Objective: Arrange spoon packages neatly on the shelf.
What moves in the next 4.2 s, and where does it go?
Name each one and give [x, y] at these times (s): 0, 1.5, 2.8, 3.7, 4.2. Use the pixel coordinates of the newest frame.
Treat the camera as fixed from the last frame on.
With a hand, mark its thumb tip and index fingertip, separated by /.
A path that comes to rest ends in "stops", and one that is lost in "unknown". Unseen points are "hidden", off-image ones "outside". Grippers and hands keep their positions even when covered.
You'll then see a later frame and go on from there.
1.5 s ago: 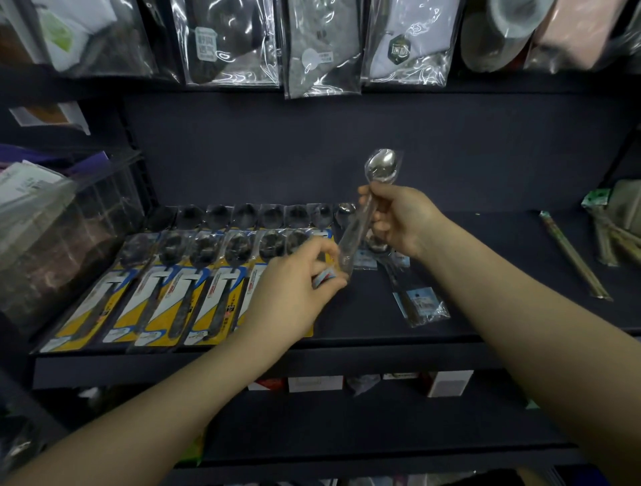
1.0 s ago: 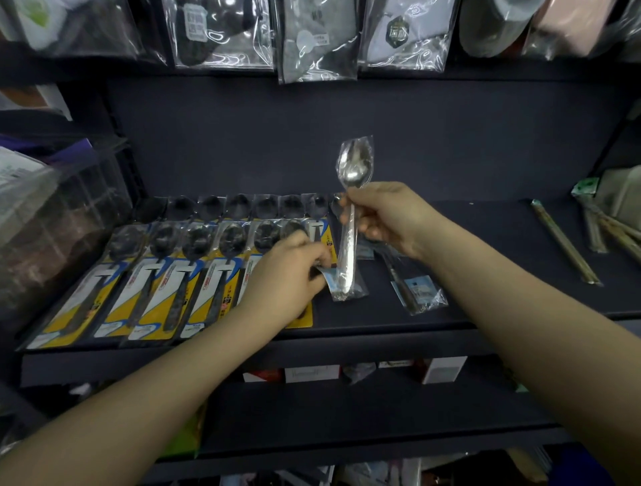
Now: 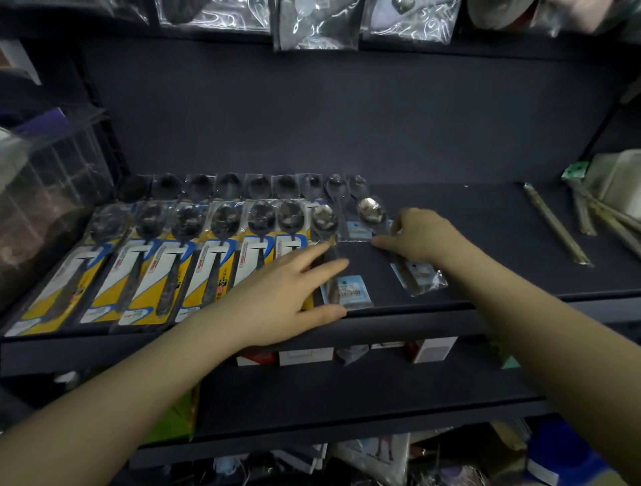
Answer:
spoon in clear wrapper with blue label: [330, 257] [355, 252] [338, 256] [364, 239] [359, 242]
spoon in clear wrapper with blue label: [394, 253] [390, 254] [394, 240] [416, 252] [443, 236]
left hand: [346, 311]/[352, 255] [382, 290]/[369, 237] [356, 216]/[341, 190] [413, 282]/[410, 245] [434, 281]/[420, 237]
right hand: [372, 240]/[397, 239] [372, 230]/[362, 209] [367, 204]/[364, 192] [372, 208]/[376, 210] [380, 209]/[359, 195]

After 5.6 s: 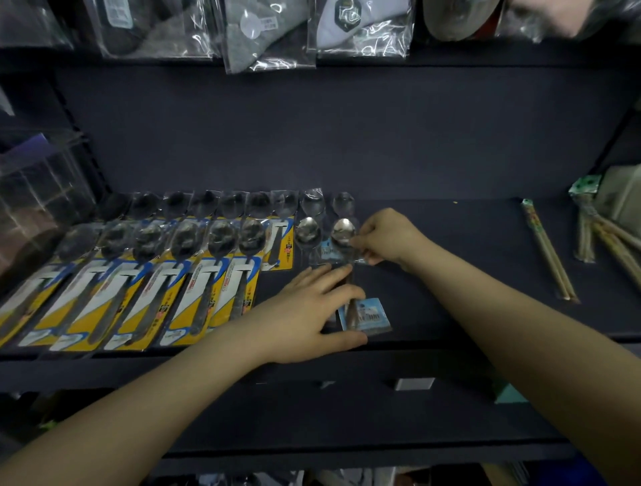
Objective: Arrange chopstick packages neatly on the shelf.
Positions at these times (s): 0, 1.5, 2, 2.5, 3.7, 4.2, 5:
wrapped chopsticks with green tab: [549, 250] [610, 270] [552, 260] [565, 265] stops
wrapped chopsticks with green tab: [584, 228] [584, 228] [565, 239] [574, 254] [552, 248] stops
wrapped chopsticks with colorful tops: [619, 253] outside outside outside outside outside hidden
left hand: [365, 337]/[371, 292] [621, 334]/[583, 290] [597, 295]/[568, 248] [625, 322]/[588, 275] outside/[630, 263] outside outside
right hand: [349, 239]/[358, 248] [578, 274]/[549, 270] [603, 274]/[601, 255] [601, 247]/[584, 220] outside/[604, 278] outside/[629, 262] outside

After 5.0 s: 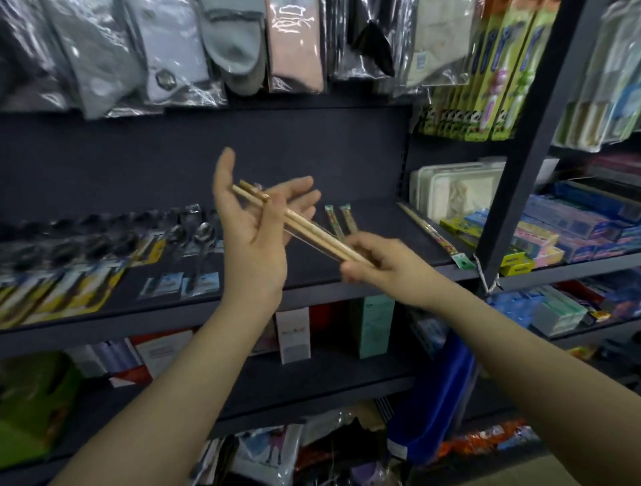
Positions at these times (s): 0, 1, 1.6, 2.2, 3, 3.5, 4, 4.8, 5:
wrapped chopsticks with green tab: [352, 222] [358, 239] stops
wrapped chopsticks with colorful tops: [303, 227] [311, 234] [321, 216] [316, 205] [331, 194] [335, 181] [328, 198] [332, 200] [336, 200]
left hand: [278, 186]/[243, 147] [299, 244]/[305, 237] [311, 222]/[318, 215] [320, 218]/[319, 213] [328, 198]/[332, 197] [347, 189]/[347, 185] [358, 202]/[359, 206] stops
right hand: [336, 265]/[335, 264] [353, 214]/[349, 202] [323, 277]/[307, 244] [333, 231]/[333, 229] [333, 214]/[325, 202] [355, 170]/[363, 170] [366, 184]/[370, 184] [370, 194]/[370, 202] [370, 195]/[368, 198]

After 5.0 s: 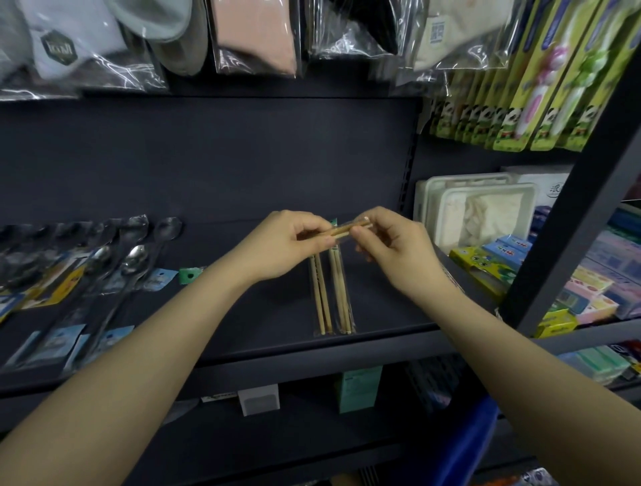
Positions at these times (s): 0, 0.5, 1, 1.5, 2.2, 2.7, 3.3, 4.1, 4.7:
wrapped chopsticks with green tab: [317, 281] [317, 281] [317, 281] [317, 281] [317, 281] [317, 281] [317, 281] [345, 267] [349, 267]
wrapped chopsticks with green tab: [339, 280] [339, 280] [349, 276] [366, 272] [360, 277] [360, 277] [360, 277] [356, 267] [357, 261]
wrapped chopsticks with colorful tops: [285, 248] [269, 277] [308, 283] [323, 279] [331, 292] [331, 292] [331, 292] [324, 274] [334, 270]
wrapped chopsticks with pink pattern: [438, 271] [438, 271] [438, 271] [438, 271] [406, 259] [349, 213] [398, 243] [371, 266] [374, 262]
left hand: [336, 239]/[342, 242] [281, 284]/[289, 269] [320, 309]/[323, 262] [335, 303]/[340, 268] [364, 241]/[372, 210] [352, 216]/[361, 233] [376, 240]/[385, 238] [350, 297]/[332, 247] [362, 289]/[337, 243]
right hand: [353, 226]/[349, 230] [287, 323]/[287, 310] [342, 274]/[346, 257] [360, 265]/[362, 258] [412, 272]/[418, 264] [400, 193]/[428, 141] [369, 203]/[380, 213] [346, 276]/[337, 248] [349, 268]/[344, 242]

